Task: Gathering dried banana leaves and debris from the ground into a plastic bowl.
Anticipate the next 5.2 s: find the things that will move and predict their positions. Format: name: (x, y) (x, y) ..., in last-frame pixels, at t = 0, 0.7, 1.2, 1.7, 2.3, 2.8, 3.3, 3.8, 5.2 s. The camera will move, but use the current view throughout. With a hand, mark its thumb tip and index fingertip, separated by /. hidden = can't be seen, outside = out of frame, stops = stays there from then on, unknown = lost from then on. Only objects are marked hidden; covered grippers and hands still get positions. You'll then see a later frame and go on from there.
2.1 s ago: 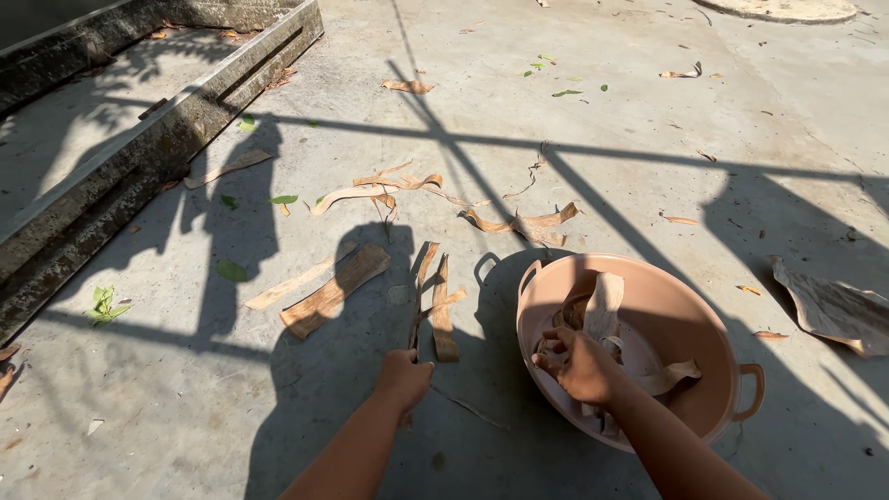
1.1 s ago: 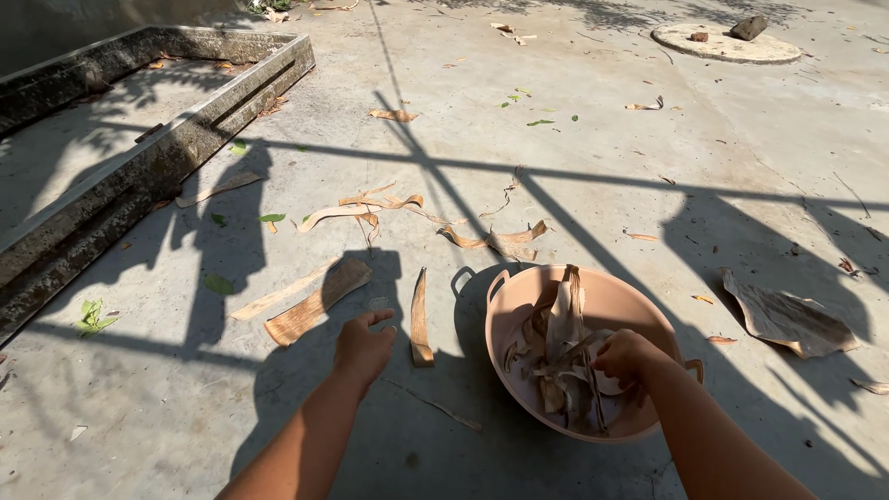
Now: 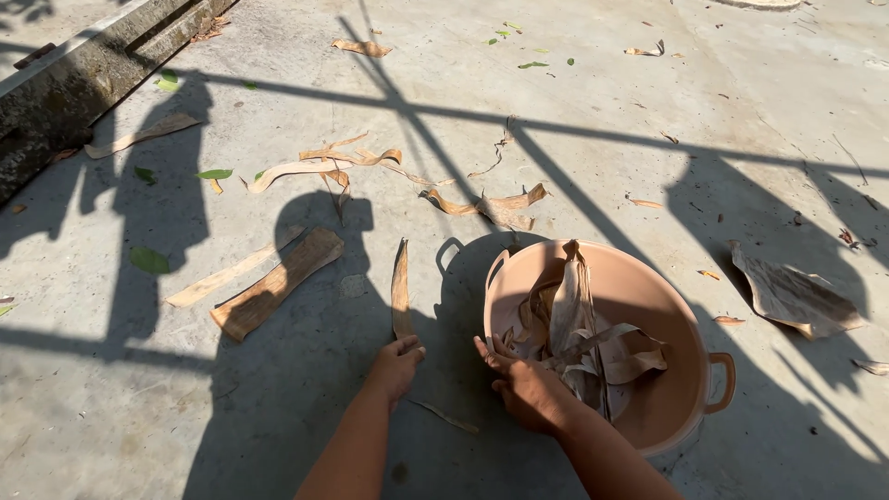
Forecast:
peach plastic bowl with handles: (597, 347) (597, 347) (597, 347) (597, 347) (597, 347) (597, 347) (597, 347) (597, 347) (465, 294)
tapered dried leaf strip: (400, 289) (625, 245) (620, 368) (413, 311) stops
thin dry twig: (442, 414) (442, 414) (442, 414) (442, 414) (379, 364) (595, 364) hidden hidden hidden
small yellow-brown leaf: hidden hidden outside outside outside outside (403, 435) hidden hidden
left hand: (423, 351)/(417, 338) (543, 366)/(565, 346) (385, 370)/(394, 346) (295, 462)/(300, 436) (264, 472)/(273, 443) outside (403, 444)/(392, 427) (515, 346)/(469, 286) (265, 345)/(236, 330)
right hand: (497, 386)/(477, 336) (568, 276)/(553, 273) (598, 330)/(643, 299) (453, 399)/(438, 394) (450, 378)/(434, 355) (599, 325)/(595, 318) (580, 320)/(574, 316) (555, 302)/(550, 294) (401, 373)/(394, 355)

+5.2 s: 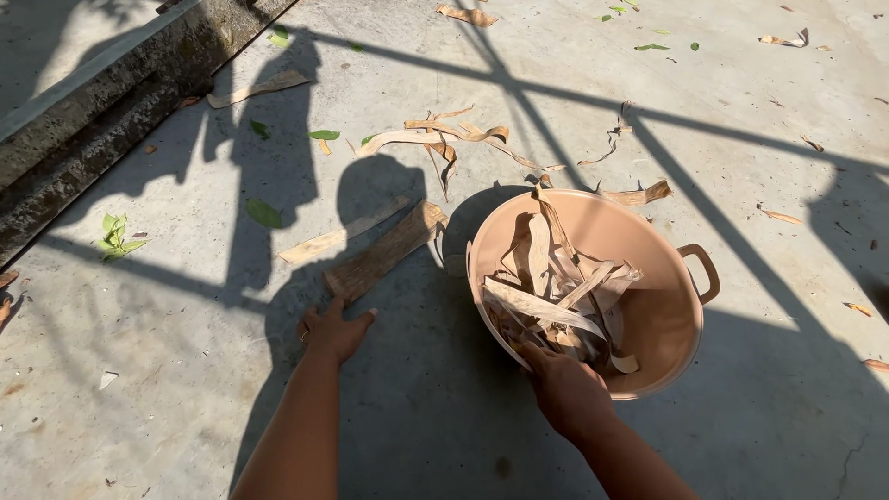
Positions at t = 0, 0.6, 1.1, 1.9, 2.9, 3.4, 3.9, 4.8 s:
wide rectangular dried leaf piece: (385, 251) (394, 212) (654, 232) (590, 256) (552, 294) stops
large broad dried banana leaf: outside outside outside outside outside outside outside (765, 275)
left hand: (375, 314)/(345, 294) (391, 202)/(370, 161) (577, 402)/(595, 379) (775, 258)/(749, 214) outside outside outside (833, 355)/(746, 326)
right hand: (528, 369)/(518, 347) (520, 378)/(520, 355) (635, 267)/(608, 286) outside outside outside outside outside

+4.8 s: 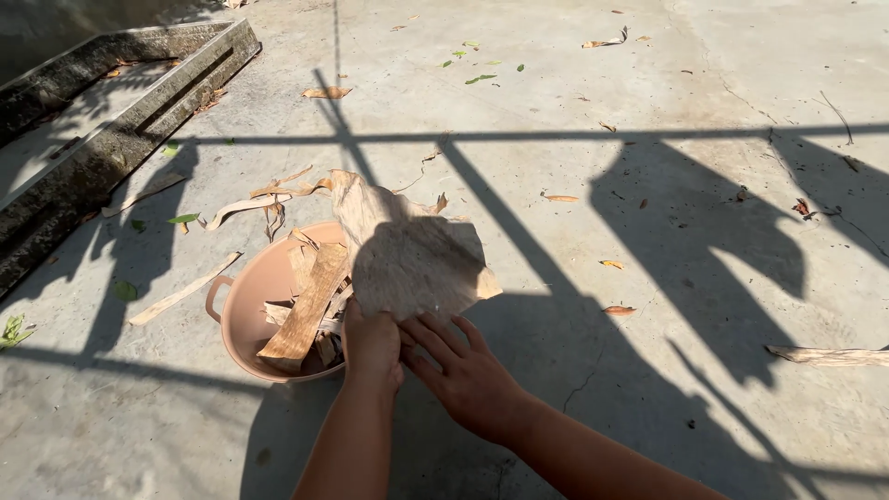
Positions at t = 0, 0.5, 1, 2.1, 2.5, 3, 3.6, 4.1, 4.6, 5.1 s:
peach plastic bowl with handles: (308, 301) (308, 301) (314, 309) (532, 289) stops
large broad dried banana leaf: (410, 257) (315, 295) (540, 292) (540, 292) (540, 292) (540, 292) (522, 288) (515, 286) stops
long pale dried leaf strip: (831, 356) (831, 356) (831, 356) (831, 356) (767, 321) (672, 285) (650, 278) hidden hidden hidden
folded dried leaf strip: outside outside outside outside (830, 315) (684, 249) (662, 200) (648, 168) (572, 299) (573, 292)
left hand: (389, 308)/(357, 300) (311, 309)/(234, 311) (357, 380)/(368, 348) (575, 376)/(556, 376) (580, 378)/(555, 379) (580, 306)/(572, 317) (492, 288)/(492, 306) (510, 329)/(502, 315) (504, 289)/(503, 282) (677, 280)/(691, 277)
right hand: (433, 375)/(405, 344) (496, 354)/(475, 327) (562, 337)/(556, 300) outside (842, 410)/(851, 367) (691, 293)/(724, 239) (545, 339)/(557, 313) (617, 272)/(626, 223) (592, 301)/(578, 297) outside

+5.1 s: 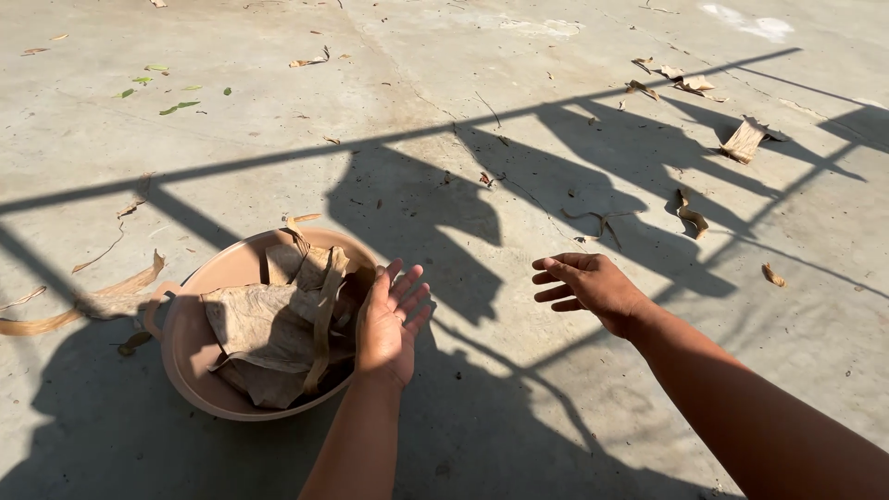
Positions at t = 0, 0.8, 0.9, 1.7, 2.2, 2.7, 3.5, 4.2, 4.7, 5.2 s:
peach plastic bowl with handles: (275, 324) (275, 324) (275, 324) (275, 324) (259, 317) (33, 408) hidden hidden outside outside
small dark twig: hidden (674, 448) (649, 434) (383, 286) hidden hidden hidden hidden hidden hidden
left hand: (380, 272)/(400, 263) (455, 290)/(477, 286) (444, 290)/(466, 287) (241, 318)/(262, 303) (27, 262)/(69, 255) outside unknown
right hand: (552, 255)/(538, 263) (697, 480)/(704, 481) (663, 418)/(663, 418) (373, 304)/(370, 286) (331, 359)/(338, 352) (208, 398)/(222, 378) unknown

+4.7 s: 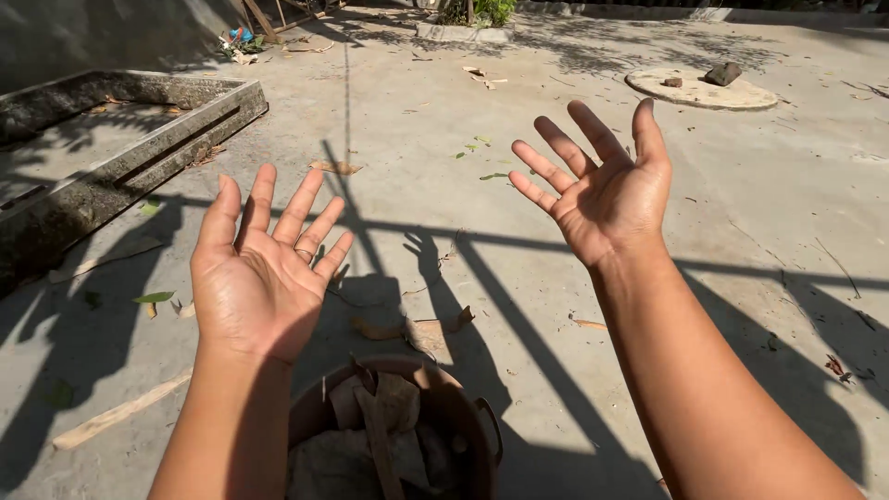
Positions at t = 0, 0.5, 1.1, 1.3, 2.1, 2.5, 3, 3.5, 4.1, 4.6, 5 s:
short flat dried leaf piece: (428, 340) (428, 340) (440, 375) (455, 383) (424, 488) stops
curved brown dried leaf strip: (413, 328) (413, 328) (413, 328) (413, 328) (413, 328) (395, 333) (433, 281) (417, 473) stops
slender tan leaf scrap: (590, 324) (590, 324) (590, 324) (590, 324) (590, 324) (590, 324) (590, 324) (590, 324) (590, 324) (582, 331) (573, 347)
left hand: (224, 187)/(278, 164) (292, 277)/(310, 273) (234, 313)/(257, 307) (222, 309)/(246, 305) (228, 307)/(254, 306) (215, 326)/(241, 324) (193, 313)/(219, 309) (343, 331)/(333, 312) outside/(420, 460) (418, 494)/(415, 456) (415, 489)/(414, 447)
right hand: (645, 108)/(569, 107) (472, 330)/(460, 322) (471, 380)/(463, 372) (473, 372)/(473, 368) (450, 341)/(448, 333) (459, 345)/(462, 324) (473, 256)/(474, 249) (442, 340)/(441, 334) (596, 361)/(593, 349) (584, 360)/(582, 332) (577, 362)/(575, 353)

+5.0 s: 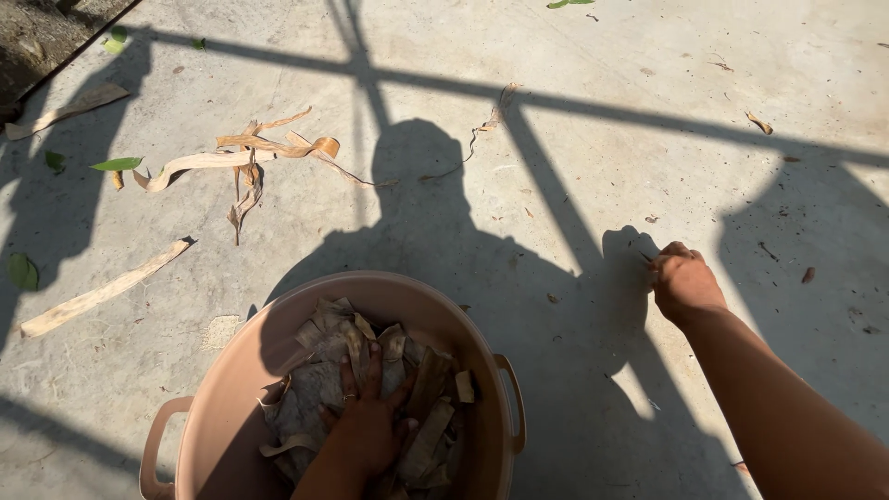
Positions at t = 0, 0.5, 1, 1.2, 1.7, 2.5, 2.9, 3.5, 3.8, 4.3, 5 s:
peach plastic bowl with handles: (343, 410) (343, 410) (343, 410) (343, 410) (343, 410) (343, 410) (343, 410) (343, 410) (343, 410) (343, 410) (129, 433)
slender tan leaf scrap: (650, 260) (406, 289) hidden hidden hidden hidden hidden hidden hidden hidden hidden
small reddish-brown leaf scrap: (740, 467) (740, 467) (740, 467) (740, 467) (768, 453) (733, 457) (464, 343) hidden hidden hidden hidden
small yellow-orange leaf scrap: (755, 384) (755, 384) (755, 384) (755, 384) (755, 384) (755, 384) (756, 379) (757, 374) (717, 376) (415, 370) hidden
left hand: (415, 423)/(420, 370) (337, 335)/(357, 320) (75, 253)/(251, 231) (117, 246)/(290, 232) (269, 252)/(396, 251) (205, 247)/(346, 240) (186, 232)/(337, 223) (224, 234)/(349, 225) (251, 241)/(365, 230) outside/(207, 200) outside
right hand: (651, 280)/(651, 268) (432, 306)/(427, 297) (538, 272)/(524, 269) (710, 288)/(687, 283) (788, 499)/(753, 468) (741, 499)/(731, 486) (522, 336)/(523, 314) (779, 384)/(766, 355) (721, 376)/(714, 380) (446, 347)/(459, 309) (222, 467)/(228, 470)

